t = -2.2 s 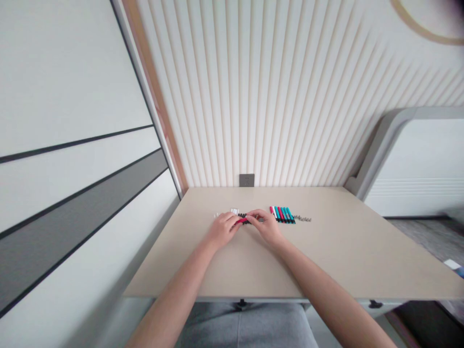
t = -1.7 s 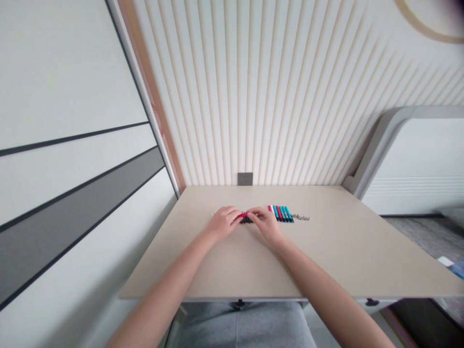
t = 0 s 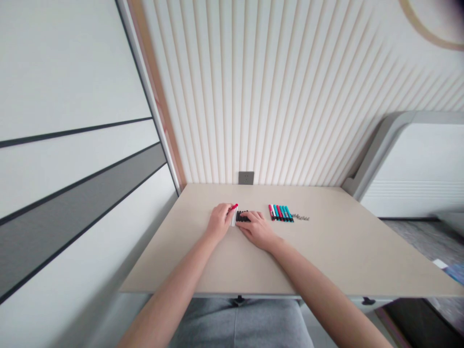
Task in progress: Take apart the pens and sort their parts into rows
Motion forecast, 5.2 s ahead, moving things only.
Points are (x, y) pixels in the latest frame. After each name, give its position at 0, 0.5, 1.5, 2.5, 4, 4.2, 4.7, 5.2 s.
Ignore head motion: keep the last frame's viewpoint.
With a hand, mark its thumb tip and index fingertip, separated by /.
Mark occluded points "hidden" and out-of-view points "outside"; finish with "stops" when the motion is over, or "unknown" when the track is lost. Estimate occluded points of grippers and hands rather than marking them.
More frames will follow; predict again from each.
red pen barrel: (233, 207) (236, 210) (236, 209) (240, 214) (245, 214) (246, 218) (246, 218) (245, 214)
thin white ink refill: (234, 219) (234, 225) (234, 236) (245, 221) (258, 214) stops
right hand: (242, 228)/(236, 226) (242, 232)/(234, 231) (237, 241)/(230, 243) (248, 223)/(243, 222) (262, 218)/(253, 213) (262, 220)/(251, 215) (259, 218)/(253, 203) (263, 214)/(260, 216)

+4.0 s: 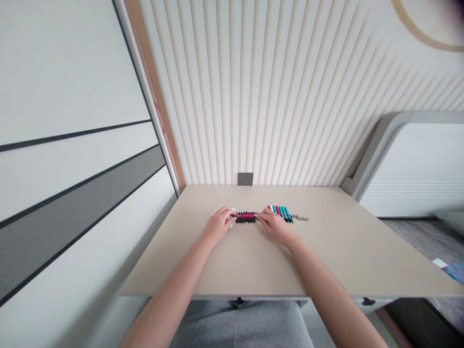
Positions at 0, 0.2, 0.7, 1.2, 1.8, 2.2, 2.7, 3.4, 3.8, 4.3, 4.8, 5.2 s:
red pen barrel: (244, 216) (245, 219) (246, 219) (244, 215) (244, 215) (244, 213) (244, 214) (235, 206) (236, 205) (243, 219) stops
thin white ink refill: (257, 216) (257, 218) (259, 217) (257, 215) (254, 214) (256, 214) (256, 215) (256, 207) (249, 229) stops
left hand: (235, 218)/(237, 217) (237, 219)/(238, 218) (236, 218)/(239, 218) (234, 216)/(236, 215) (235, 217)/(237, 214) (233, 215)/(236, 212) (233, 215)/(235, 212) (228, 209)/(229, 208) (228, 209)/(229, 208) (238, 217)/(239, 214) (237, 214)/(238, 210) (235, 213)/(237, 208)
right hand: (261, 219)/(252, 214) (262, 221)/(251, 216) (258, 219)/(252, 204) (262, 215)/(259, 217) (261, 215)/(259, 217) (262, 213)/(259, 216) (261, 215)/(259, 218) (266, 211)/(264, 214) (256, 230)/(254, 229) (249, 222)/(247, 227) (247, 227)/(243, 230) (247, 228)/(242, 229)

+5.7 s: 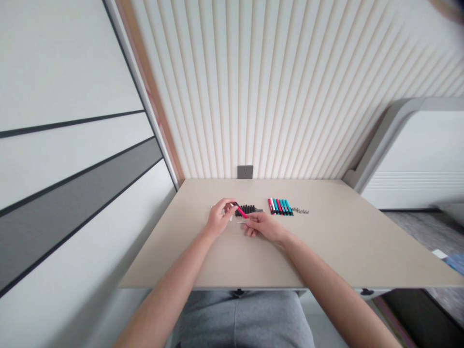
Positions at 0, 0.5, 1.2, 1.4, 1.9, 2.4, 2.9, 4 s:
red pen barrel: (240, 211) (241, 202) (247, 209) (243, 206) (245, 209) (245, 210) (235, 197) (244, 211)
thin white ink refill: (242, 222) (242, 222) (242, 222) (242, 222) (242, 222) (242, 222) (242, 222) (258, 212)
left hand: (236, 207)/(237, 202) (232, 204)/(229, 202) (242, 215)/(244, 211) (241, 213)/(243, 209) (242, 216)/(244, 213) (243, 216)/(244, 213) (236, 207)/(236, 203) (236, 212)/(239, 211)
right hand: (244, 222)/(240, 222) (258, 204)/(255, 204) (256, 206)/(254, 204) (262, 202)/(258, 201) (257, 206)/(253, 204) (254, 210)/(249, 205) (251, 216)/(248, 216) (266, 212)/(265, 216)

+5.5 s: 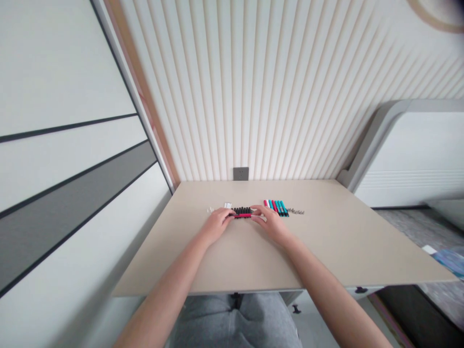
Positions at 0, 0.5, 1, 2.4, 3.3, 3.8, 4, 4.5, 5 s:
red pen barrel: (241, 216) (240, 214) (242, 215) (237, 209) (234, 207) (233, 206) (231, 203) (235, 206) (235, 206)
thin white ink refill: (254, 216) (253, 214) (253, 215) (251, 208) (248, 206) (248, 203) (247, 199) (250, 201) (250, 201)
black pen grip section: (249, 210) (249, 210) (249, 210) (258, 203) (258, 205) (262, 201) stops
left hand: (234, 217)/(236, 216) (231, 216)/(234, 215) (232, 216)/(235, 215) (227, 211)/(231, 209) (226, 209)/(229, 207) (224, 209)/(229, 207) (224, 208)/(228, 206) (229, 211)/(232, 208) (227, 210)/(231, 207)
right hand: (254, 218)/(250, 209) (257, 213)/(255, 216) (257, 213)/(258, 222) (264, 206)/(260, 206) (265, 206)/(261, 203) (269, 203)/(266, 201) (271, 201)/(269, 199) stops

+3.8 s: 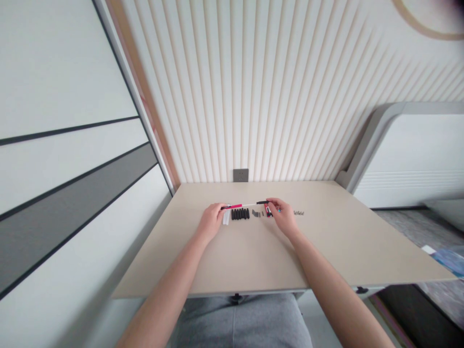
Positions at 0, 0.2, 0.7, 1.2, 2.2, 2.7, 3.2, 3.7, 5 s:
red pen barrel: (233, 207) (232, 204) (235, 206) (235, 207) (239, 210) (242, 214) (241, 214) (241, 213) (239, 210)
black pen grip section: (262, 202) (264, 200) (263, 200) (264, 200) (255, 209) (255, 214) (256, 215) (255, 214) (253, 209)
left hand: (225, 210)/(229, 208) (224, 208)/(228, 207) (229, 212)/(232, 209) (228, 211)/(232, 208) (230, 212)/(232, 210) (233, 215)/(235, 214) (232, 214)/(235, 213) (232, 214)/(234, 213) (230, 212)/(232, 210)
right hand: (269, 203)/(266, 202) (271, 202)/(269, 199) (271, 202)/(268, 199) (272, 201)/(269, 199) (260, 211)/(259, 209) (261, 209)/(262, 222) (260, 210)/(261, 224) (260, 211)/(259, 222) (260, 211)/(256, 213)

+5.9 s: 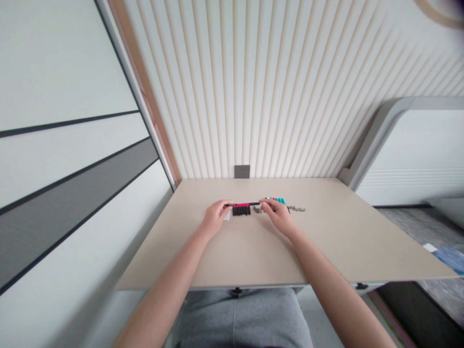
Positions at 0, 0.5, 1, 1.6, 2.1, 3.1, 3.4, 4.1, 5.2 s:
red pen barrel: (240, 205) (241, 206) (241, 208) (242, 207) (241, 208) (231, 197) (236, 201) (238, 205) (239, 207)
thin white ink refill: hidden hidden hidden (252, 205) (255, 205) (242, 186) (250, 195) (252, 202) (254, 205)
black pen grip section: (254, 203) (255, 205) (256, 208) (260, 204) (265, 200) (256, 210) (253, 220) stops
right hand: (264, 204)/(259, 204) (260, 208)/(257, 202) (257, 212)/(256, 204) (261, 206)/(261, 203) (269, 200)/(270, 191) (259, 211)/(258, 210) (258, 218)/(256, 218) (264, 211)/(261, 212) (266, 205)/(263, 208)

